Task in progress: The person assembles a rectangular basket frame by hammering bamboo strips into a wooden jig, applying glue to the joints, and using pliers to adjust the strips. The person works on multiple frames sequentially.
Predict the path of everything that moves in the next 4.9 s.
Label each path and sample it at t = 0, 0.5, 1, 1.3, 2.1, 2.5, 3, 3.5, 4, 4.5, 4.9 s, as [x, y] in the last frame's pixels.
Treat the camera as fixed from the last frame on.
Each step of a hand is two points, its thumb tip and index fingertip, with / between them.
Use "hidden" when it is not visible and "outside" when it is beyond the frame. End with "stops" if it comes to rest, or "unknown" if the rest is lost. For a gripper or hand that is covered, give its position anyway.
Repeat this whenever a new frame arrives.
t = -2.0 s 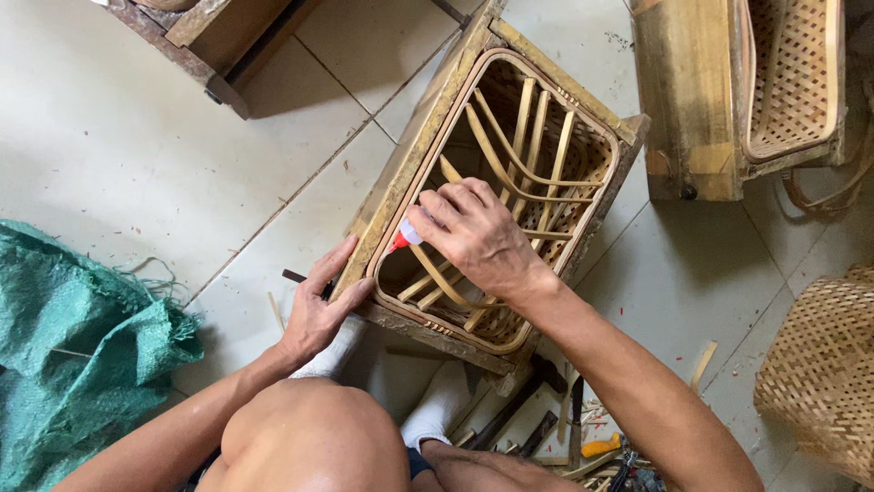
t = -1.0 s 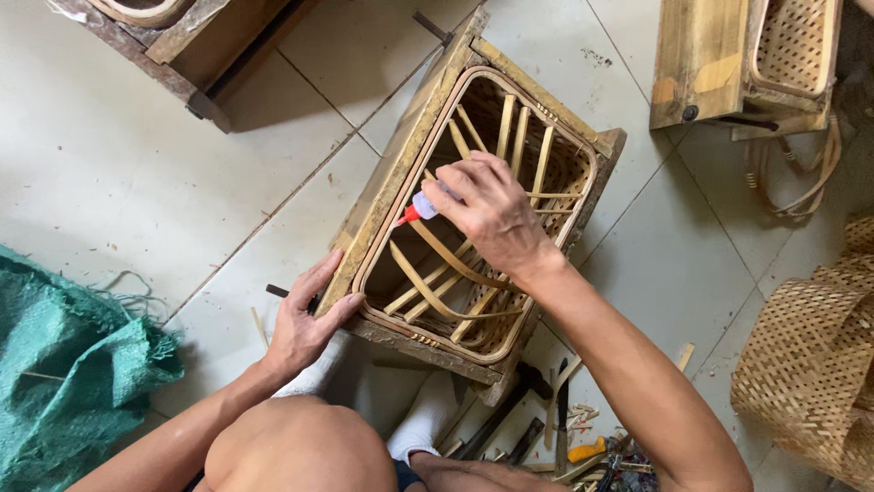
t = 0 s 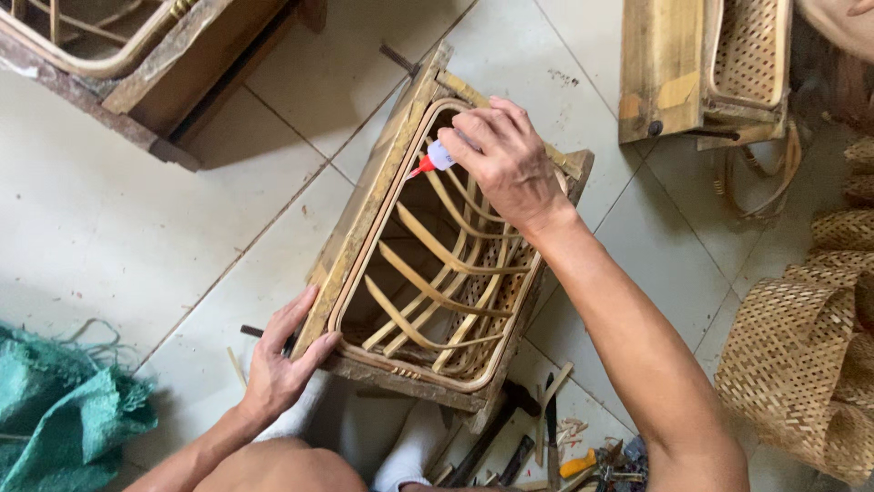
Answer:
small glue bottle with red nozzle: [438, 156] [443, 130] [476, 96] [467, 95] [502, 133] [514, 138] [527, 149] [554, 168] [580, 183] [595, 221] [561, 251]
left hand: [332, 339]/[311, 290] [329, 338]/[311, 287] [327, 338]/[309, 289] [326, 338]/[309, 287] [325, 337]/[308, 289] [325, 337]/[308, 288] [325, 336]/[308, 287] [323, 335]/[308, 286] [320, 335]/[304, 287] [312, 332]/[301, 288] [298, 323]/[287, 287]
right hand: [462, 143]/[449, 133] [463, 114]/[451, 106] [497, 85]/[489, 76] [491, 80]/[478, 74] [506, 149]/[515, 127] [518, 153]/[527, 132] [532, 165]/[540, 147] [556, 184]/[565, 164] [584, 198]/[595, 178] [584, 237]/[591, 227] [569, 253]/[550, 258]

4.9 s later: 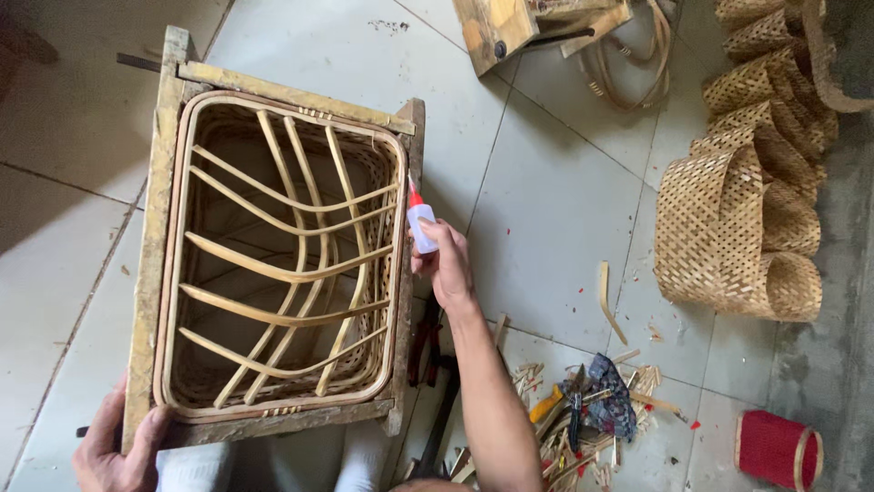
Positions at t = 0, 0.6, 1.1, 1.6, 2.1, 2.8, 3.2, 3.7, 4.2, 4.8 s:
small glue bottle with red nozzle: [422, 224] [419, 264] [410, 277] [416, 242] [414, 326] [402, 372] [399, 382] [394, 412] [413, 412] [394, 406]
left hand: [161, 409]/[136, 376] [160, 409]/[135, 377] [153, 414]/[127, 379] [157, 415]/[129, 373] [160, 416]/[129, 374] [151, 415]/[121, 375] [155, 418]/[126, 376] [149, 418]/[126, 375] [177, 434]/[124, 363] [179, 439]/[116, 360]
right hand: [428, 224]/[416, 235] [424, 262]/[411, 263] [419, 275]/[405, 288] [422, 242]/[411, 251] [420, 324]/[408, 328] [409, 373]/[397, 377] [405, 381]/[396, 390] [397, 412]/[391, 423] [405, 432]/[422, 390] [404, 418]/[400, 386]

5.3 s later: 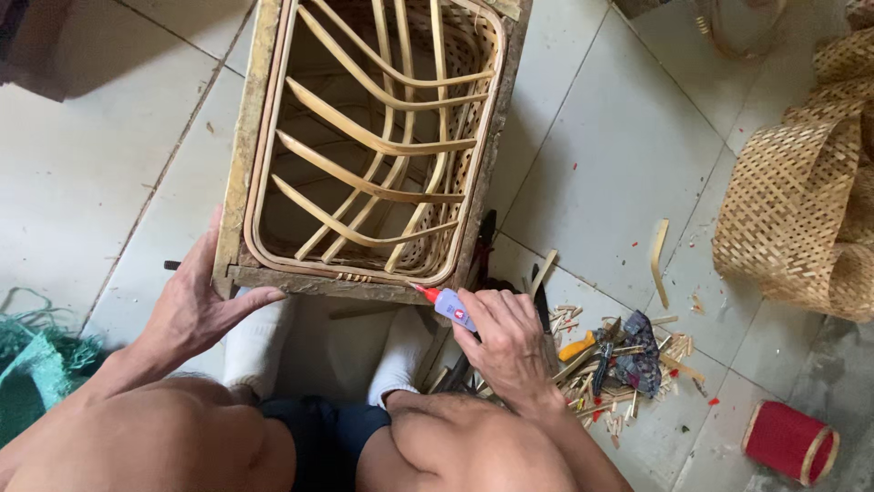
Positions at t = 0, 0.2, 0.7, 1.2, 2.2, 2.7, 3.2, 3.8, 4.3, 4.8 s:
small glue bottle with red nozzle: [452, 306] [448, 309] [429, 303] [410, 298] [348, 290] [343, 199] [272, 202] [301, 134] [337, 34] outside
left hand: [275, 298]/[224, 202] [277, 299]/[229, 206] [277, 292]/[229, 208] [282, 294]/[228, 213] [288, 297]/[233, 216] [280, 272]/[240, 215] [283, 276]/[242, 218] stops
right hand: [457, 319]/[463, 290] [454, 323]/[459, 295] [432, 317]/[435, 287] [419, 312]/[421, 285] [356, 302]/[364, 285] [367, 201]/[347, 168] [299, 194]/[266, 169] [324, 113]/[297, 98] [356, 11]/outside outside

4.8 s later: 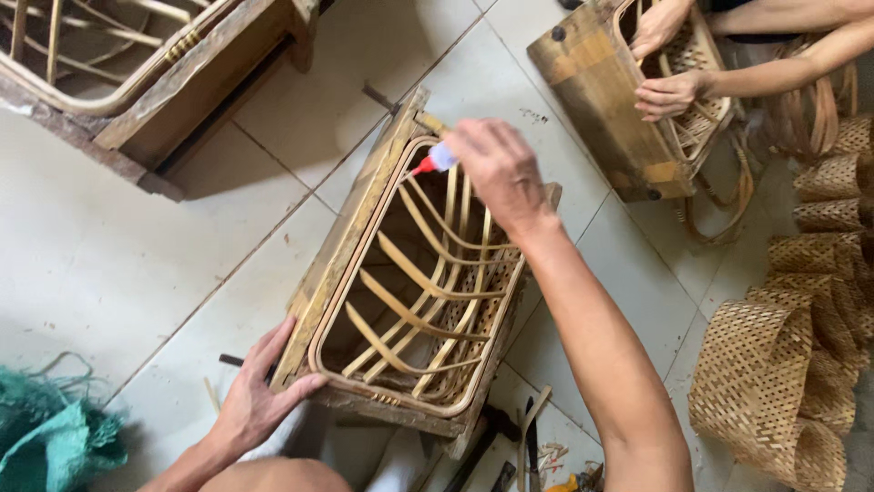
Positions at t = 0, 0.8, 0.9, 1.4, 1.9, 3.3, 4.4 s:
small glue bottle with red nozzle: [440, 157] [468, 123] [492, 136] [486, 160] [515, 180] [557, 278] [502, 337]
left hand: [320, 380]/[288, 315] [318, 374]/[289, 312] [317, 375]/[287, 313] [317, 376]/[289, 315] [313, 378]/[285, 316] [289, 363]/[273, 308] [281, 356]/[270, 311]
right hand: [461, 151]/[449, 136] [482, 126]/[481, 106] [499, 153]/[504, 127] [488, 176]/[496, 149] [516, 191]/[525, 170] [560, 282]/[545, 275] [512, 338]/[491, 341]

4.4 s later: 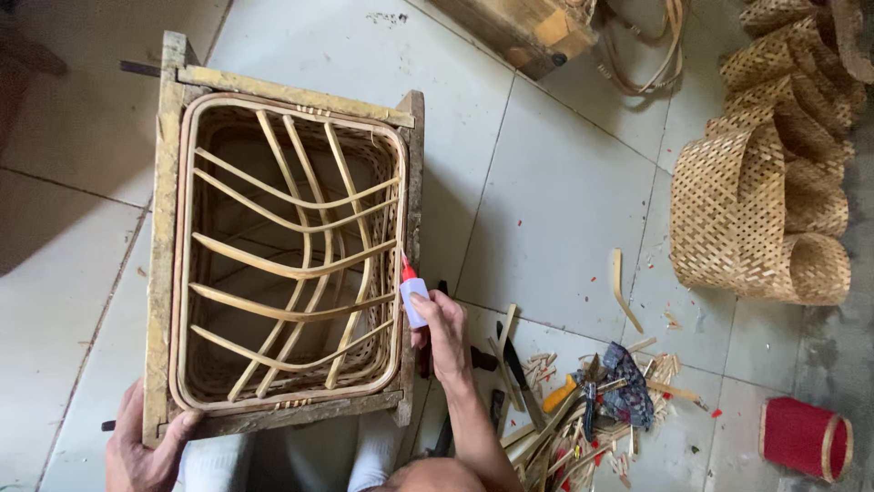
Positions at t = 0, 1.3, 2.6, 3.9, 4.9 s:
small glue bottle with red nozzle: [414, 299] [426, 145] [370, 121] [403, 413] [356, 421]
left hand: [192, 409]/[166, 369] [246, 422]/[252, 384] [256, 435]/[269, 405] [256, 434]/[256, 424] [255, 432]/[252, 432]
right hand: [420, 298]/[409, 306] [430, 158]/[435, 131] [389, 143]/[389, 117] [404, 419]/[408, 395] [379, 417]/[378, 387]

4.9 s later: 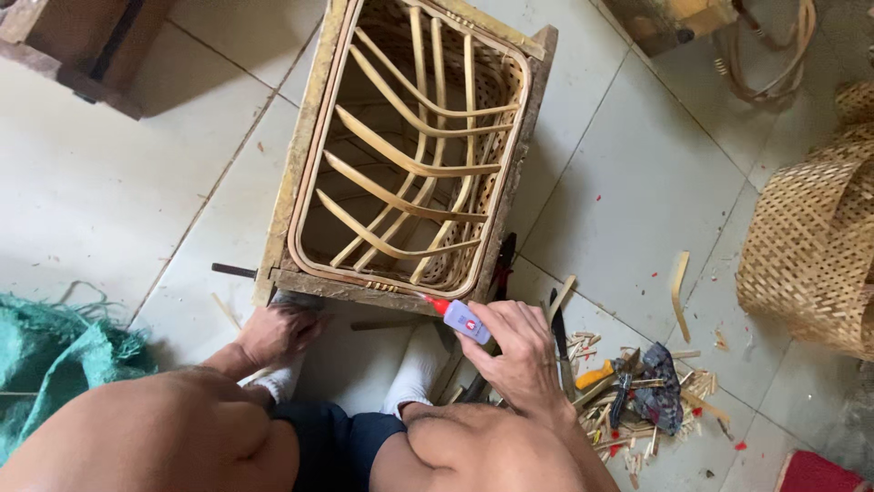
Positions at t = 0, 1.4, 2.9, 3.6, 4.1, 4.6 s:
small glue bottle with red nozzle: [463, 320] [544, 237] [591, 256] [582, 273] stops
wooden jig holding a bamboo basket frame: [410, 148] [410, 148] [410, 148] [408, 160] [396, 157] [329, 61]
left hand: [322, 326]/[317, 326] [310, 317]/[312, 311] [101, 196]/[72, 181] outside unknown
right hand: [463, 333]/[471, 304] [537, 241]/[516, 241] [576, 248]/[589, 249] [506, 270]/[492, 262] [486, 264]/[467, 254] [367, 244]/[365, 219]

